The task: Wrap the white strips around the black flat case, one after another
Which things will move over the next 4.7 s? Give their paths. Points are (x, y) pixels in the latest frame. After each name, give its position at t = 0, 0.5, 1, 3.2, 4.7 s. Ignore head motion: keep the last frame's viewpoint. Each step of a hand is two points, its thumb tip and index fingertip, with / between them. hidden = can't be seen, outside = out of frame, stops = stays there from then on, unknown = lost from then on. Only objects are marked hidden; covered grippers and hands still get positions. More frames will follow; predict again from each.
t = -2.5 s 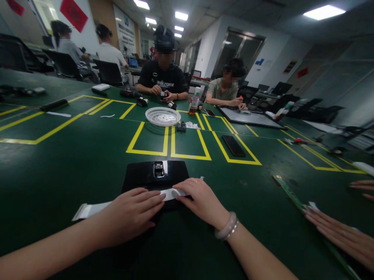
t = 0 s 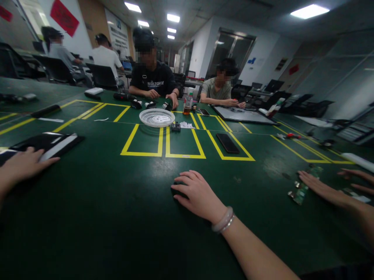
black flat case: hidden hidden (11, 153) (65, 151) (149, 187)
white flat ribbon strip: hidden hidden (89, 149) (192, 155) (130, 197)
right hand: (176, 197)/(171, 189) (176, 198)/(170, 191) (176, 194)/(168, 182) (200, 160)/(195, 165) (173, 196)/(166, 194)

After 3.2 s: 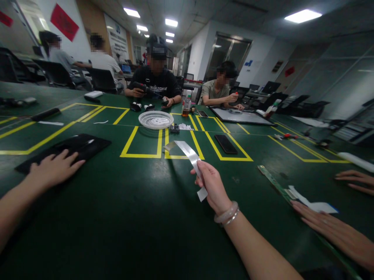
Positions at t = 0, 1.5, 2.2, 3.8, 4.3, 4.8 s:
black flat case: (65, 153) (148, 188) (148, 188) hidden (15, 155) (15, 155)
white flat ribbon strip: (190, 156) (130, 198) (129, 197) hidden hidden hidden
left hand: (87, 158)/(80, 152) (148, 214)/(157, 200) (147, 214)/(157, 184) unknown
right hand: (198, 160)/(193, 165) (172, 196)/(165, 194) (168, 200)/(162, 192) (171, 204)/(184, 206) (171, 203)/(183, 206) (170, 201)/(175, 200)

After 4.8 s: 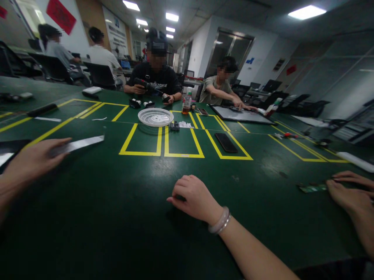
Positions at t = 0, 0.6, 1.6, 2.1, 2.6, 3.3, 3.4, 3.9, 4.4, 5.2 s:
black flat case: (7, 151) (7, 151) (7, 151) hidden hidden (150, 187) (149, 187) (148, 187) stops
white flat ribbon strip: hidden (138, 194) (174, 159) (171, 159) (192, 150) (163, 144) (154, 165) (132, 197) (131, 196) (134, 194)
right hand: (169, 200)/(174, 198) (165, 211)/(161, 190) (185, 170)/(185, 162) (186, 169)/(186, 164) (201, 158)/(196, 159) (185, 170)/(180, 164) (179, 179)/(173, 172) (170, 200)/(165, 188) (169, 202)/(166, 196) (174, 189)/(171, 186)

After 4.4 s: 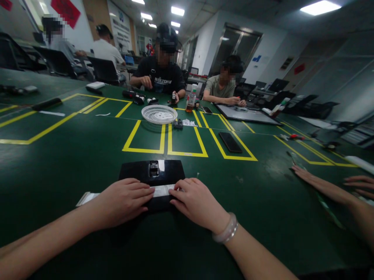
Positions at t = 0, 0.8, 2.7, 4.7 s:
black flat case: (151, 185) (149, 184) (19, 145) hidden
white flat ribbon strip: (134, 194) (137, 192) (80, 140) (202, 164)
left hand: (146, 205)/(156, 197) (147, 209)/(158, 176) (75, 145)/(72, 137) unknown
right hand: (173, 201)/(170, 194) (179, 188)/(175, 185) (179, 190)/(174, 186) (206, 157)/(201, 159)

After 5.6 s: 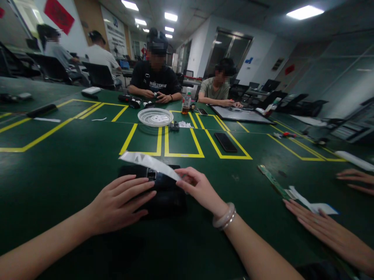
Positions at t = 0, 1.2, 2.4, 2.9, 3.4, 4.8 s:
black flat case: (151, 191) (149, 190) hidden (13, 151) stops
white flat ribbon strip: (153, 163) (129, 199) hidden hidden (70, 146) (179, 147)
left hand: (143, 207)/(156, 193) (146, 219)/(157, 182) unknown
right hand: (176, 182)/(174, 172) (168, 198)/(166, 191) (175, 190)/(175, 192) (175, 191)/(174, 193) (174, 190)/(171, 188) (194, 163)/(191, 165)

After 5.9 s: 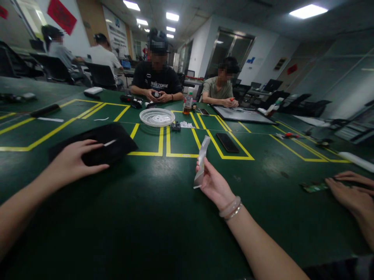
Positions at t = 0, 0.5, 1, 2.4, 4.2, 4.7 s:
black flat case: (95, 149) (149, 192) (148, 192) (148, 192) (17, 155) (17, 155)
white flat ribbon strip: (201, 161) (200, 159) (160, 146) (128, 200) hidden (126, 183)
left hand: (106, 163)/(100, 147) (144, 220)/(156, 190) (144, 212)/(158, 199) (145, 218)/(157, 183) unknown
right hand: (202, 157)/(201, 159) (202, 158)/(200, 158) (177, 184)/(173, 178) (174, 192)/(169, 185) (182, 183)/(178, 181) (170, 201)/(167, 180)

